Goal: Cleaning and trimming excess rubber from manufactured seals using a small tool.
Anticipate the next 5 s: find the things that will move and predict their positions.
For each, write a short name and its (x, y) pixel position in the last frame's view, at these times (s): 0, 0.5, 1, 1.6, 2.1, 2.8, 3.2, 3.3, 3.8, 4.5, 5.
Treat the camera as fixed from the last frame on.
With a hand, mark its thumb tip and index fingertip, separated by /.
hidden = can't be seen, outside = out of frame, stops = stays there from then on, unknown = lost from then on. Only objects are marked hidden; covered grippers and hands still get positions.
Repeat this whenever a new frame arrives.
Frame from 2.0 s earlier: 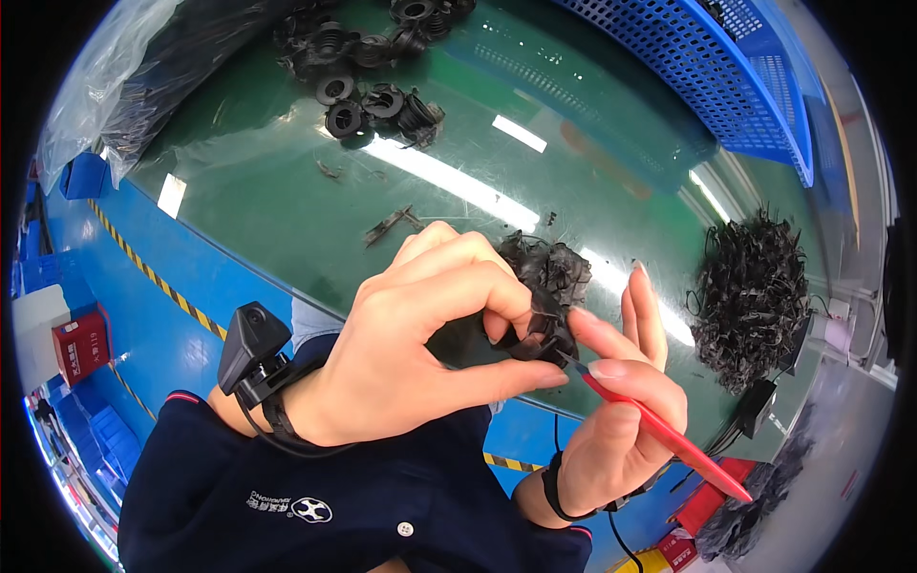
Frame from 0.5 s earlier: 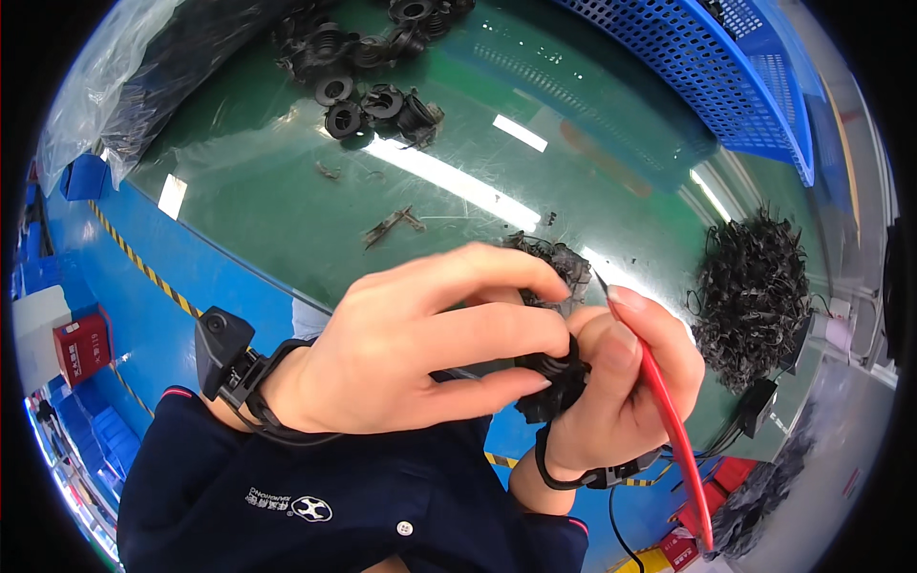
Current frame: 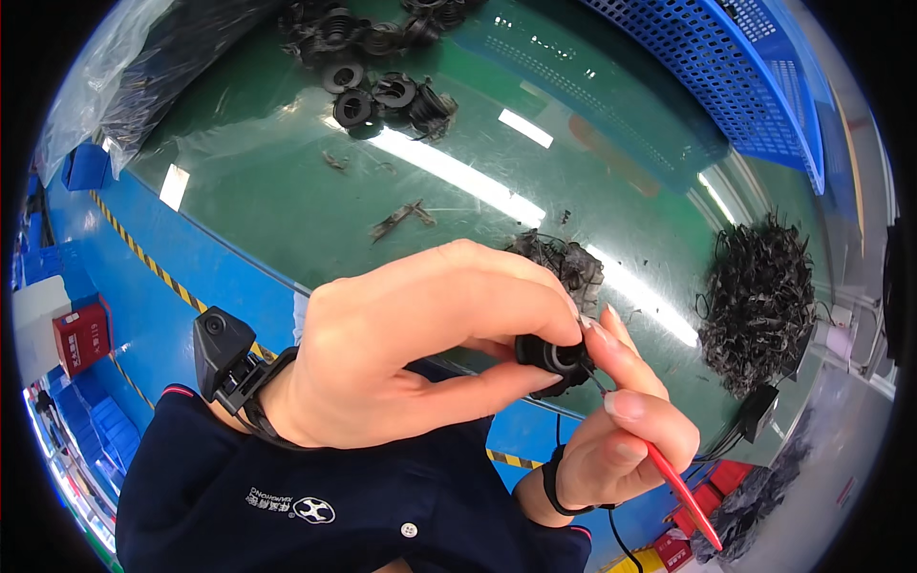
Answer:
red tweezers: (668, 470) (696, 435) (686, 426) (630, 483) (689, 421) (745, 439) (790, 424) (759, 405) (691, 362) (688, 467) (686, 459)
black rubber seal: (550, 352) (558, 344) (543, 345) (547, 350) (572, 328) (558, 282) (552, 289) (560, 335) (557, 397) (563, 412) (561, 414)
left hand: (530, 376)/(556, 323) (534, 365)/(555, 316) (530, 375)/(528, 333) (529, 379)/(524, 356) (533, 379)/(522, 323) (500, 244)/(524, 282) (517, 258)/(531, 292) (521, 279)/(539, 328) (525, 333)/(536, 387) (547, 346)/(554, 400) (541, 344)/(545, 405)
right hand: (613, 470)/(617, 392) (681, 406)/(665, 356) (635, 381)/(620, 338) (542, 412)/(570, 385) (669, 409)/(639, 367) (741, 438)/(714, 430) (783, 424)/(785, 411) (766, 389)/(754, 364) (639, 318)/(631, 297) (661, 470)/(634, 424) (674, 472)/(645, 422)

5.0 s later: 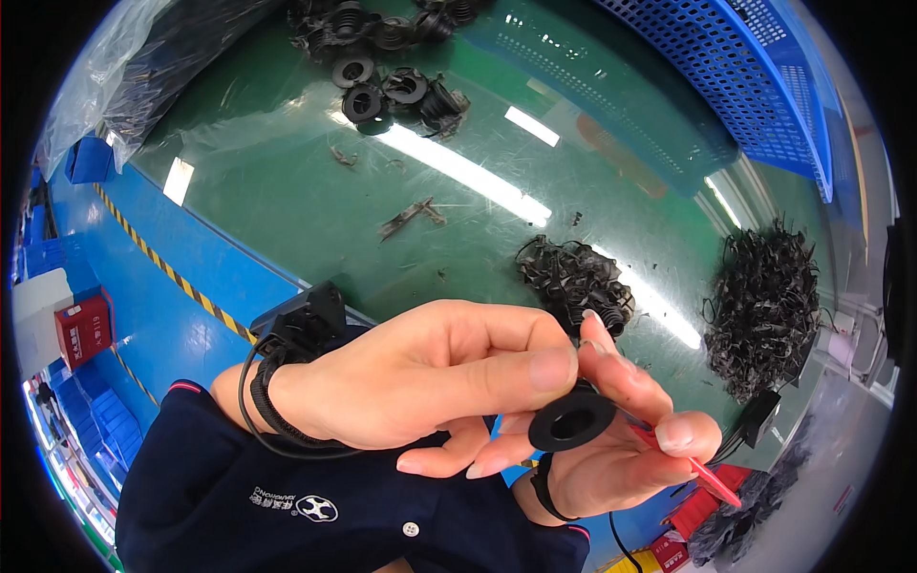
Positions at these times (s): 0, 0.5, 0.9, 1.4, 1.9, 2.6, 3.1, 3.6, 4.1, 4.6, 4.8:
red tweezers: (693, 464) (700, 485) (688, 490) (709, 417) (661, 460) (677, 431) (665, 457) (686, 378) (696, 414) (690, 415) (682, 408)
black rubber seal: (572, 418) (568, 430) (564, 434) (570, 433) (434, 249) (498, 323) (478, 333) (464, 326) (476, 355) (458, 353) hidden
black rubber seal: hidden hidden (582, 318) (582, 318) (582, 318) (582, 340) (569, 346) (573, 337) (605, 367) (593, 372) (581, 385)
left hand: (553, 347)/(554, 409) (560, 357)/(545, 421) (564, 363)/(556, 424) (558, 371)/(542, 427) (463, 259)/(450, 226) (571, 382)/(575, 315) (557, 379)/(557, 344) (552, 406)/(538, 341) (560, 404)/(558, 299) (534, 391)/(551, 376) (540, 396)/(544, 373)
right hand: (680, 476)/(654, 426) (688, 482)/(662, 427) (649, 472)/(637, 432) (703, 370)/(696, 336) (581, 378)/(600, 351) (671, 423)/(655, 366) (625, 447)/(618, 382) (631, 346)/(629, 333) (659, 344)/(670, 303) (624, 314)/(654, 293) (619, 325)/(639, 297)

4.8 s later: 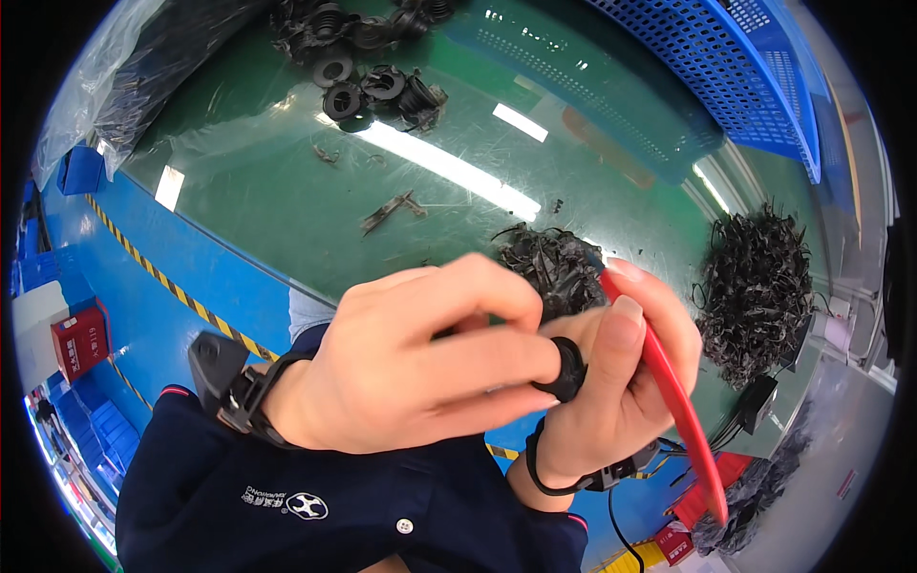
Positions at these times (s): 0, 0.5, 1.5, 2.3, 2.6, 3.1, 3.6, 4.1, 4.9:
red tweezers: (671, 390) (668, 449) (671, 441) (682, 413) (692, 403) (645, 468) (728, 403) (676, 402) (676, 419)
black rubber seal: hidden hidden (387, 307) (422, 324) (428, 327) (422, 327) (413, 327) (426, 340) hidden
black rubber seal: (563, 368) (517, 358) (495, 230) (461, 298) (456, 310) (448, 349) (442, 318) (459, 322) (449, 325)
black rubber seal: hidden hidden (521, 376) (570, 311) (537, 309) (528, 321) (565, 335) (569, 334) (513, 341)
left hand: (525, 383)/(527, 358) (511, 388)/(511, 358) (451, 176)/(480, 237) (529, 362)/(539, 306) (532, 354)/(516, 308) (524, 357)/(518, 334) (537, 370)/(550, 337) (545, 395)/(537, 337) (521, 373)/(513, 329)
right hand: (601, 307)/(620, 278) (585, 460)/(559, 387) (597, 424)/(580, 383) (666, 364)/(652, 317) (671, 364)/(655, 317) (555, 384)/(559, 351) (706, 374)/(683, 349) (606, 324)/(619, 292) (632, 394)/(592, 336)

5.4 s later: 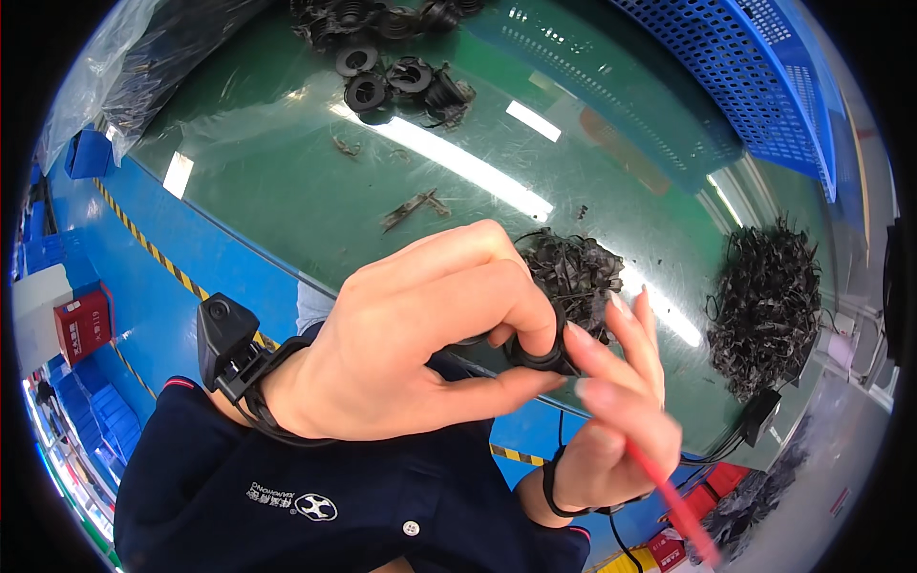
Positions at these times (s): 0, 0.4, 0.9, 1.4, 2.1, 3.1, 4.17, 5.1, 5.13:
red tweezers: (659, 481) (696, 418) (647, 430) (789, 406) (839, 396) (686, 374) (676, 407) (661, 451) (662, 451)
black rubber seal: (470, 340) (454, 309) hidden hidden hidden hidden hidden hidden hidden
black rubber seal: (536, 350) (561, 343) (574, 346) (659, 273) hidden hidden hidden hidden hidden
black rubber seal: hidden hidden hidden hidden hidden hidden (472, 163) (560, 328) (560, 329)
small clump of rubber trimmings: (576, 279) (576, 279) (576, 279) (756, 313) hidden hidden hidden hidden hidden
string of untrimmed rubber seals: (405, 87) (405, 87) (405, 87) (405, 87) (405, 87) (582, 305) (586, 262) stops
left hand: (535, 378)/(534, 344) (550, 404)/(524, 325) (537, 267)/(543, 339) (685, 193)/(661, 236) unknown
right hand: (561, 433)/(572, 384) (679, 394)/(653, 363) (571, 343)/(582, 325) (783, 345)/(780, 327) (839, 353)/(837, 339) (660, 344)/(634, 320) (608, 344)/(607, 320) (619, 440)/(605, 362) (621, 438)/(608, 362)

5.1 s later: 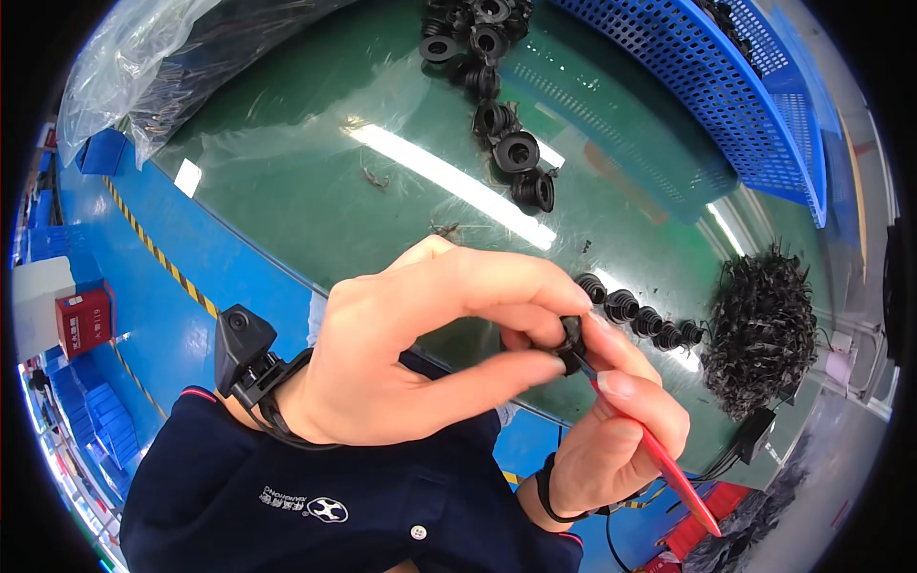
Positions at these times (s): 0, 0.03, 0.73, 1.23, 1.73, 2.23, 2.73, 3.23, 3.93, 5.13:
red tweezers: (653, 447) (654, 447) (614, 479) (709, 425) (666, 419) (667, 374) (630, 495) (636, 492) (660, 445) (671, 473)
black rubber seal: (567, 345) (567, 346) (555, 362) (589, 346) (583, 359) (566, 355) (550, 366) (546, 368) (558, 295) (580, 306)
left hand: (529, 362)/(552, 284) (526, 361)/(550, 284) (518, 388)/(571, 325) (546, 353)/(541, 260) (505, 361)/(555, 352) (516, 365)/(536, 351) (529, 383)/(535, 354) (518, 381)/(529, 362) (538, 301)/(527, 276) (538, 274)/(546, 285)
right hand: (617, 438)/(605, 374) (619, 436)/(607, 373) (591, 357)/(608, 334) (704, 396)/(677, 346) (602, 304)/(641, 284) (592, 315)/(605, 285) (532, 474)/(558, 417) (536, 461)/(567, 415) (599, 426)/(583, 400) (562, 433)/(585, 383)

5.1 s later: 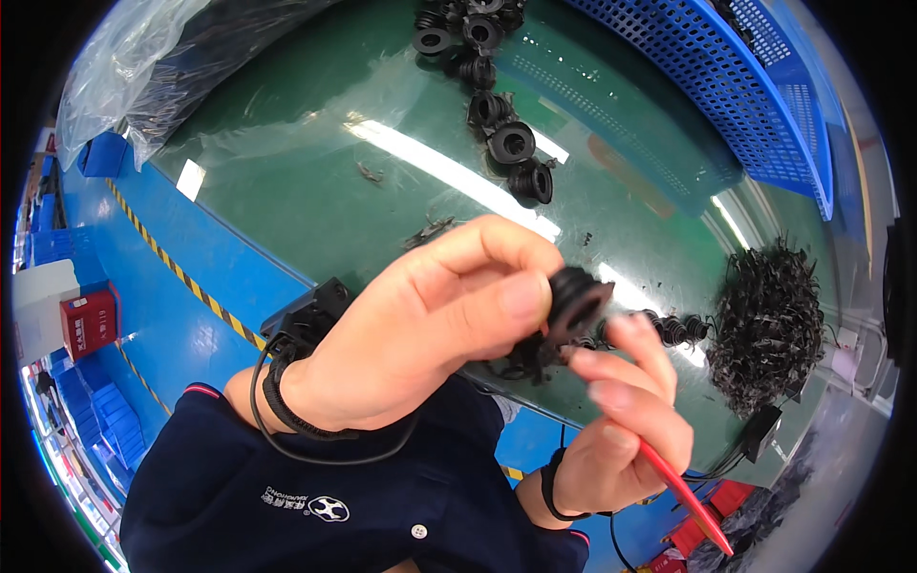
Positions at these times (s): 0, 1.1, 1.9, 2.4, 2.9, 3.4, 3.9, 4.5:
red tweezers: (671, 478) (609, 543) (693, 430) (673, 500) (666, 486) (707, 441) (718, 408) (714, 418)
black rubber seal: (576, 302) (593, 359) (589, 354) (583, 402) (585, 395) hidden hidden hidden
left hand: (529, 268)/(541, 280) (547, 332)/(574, 352) (555, 312)/(590, 270) (546, 401)/(569, 356) (546, 403)/(565, 352) unknown
right hand: (558, 434)/(582, 382) (578, 537)/(611, 455) (692, 408)/(669, 360) (638, 506)/(659, 455) (606, 475)/(644, 441) (664, 373)/(673, 353) (690, 351)/(695, 328) (696, 368)/(699, 342)

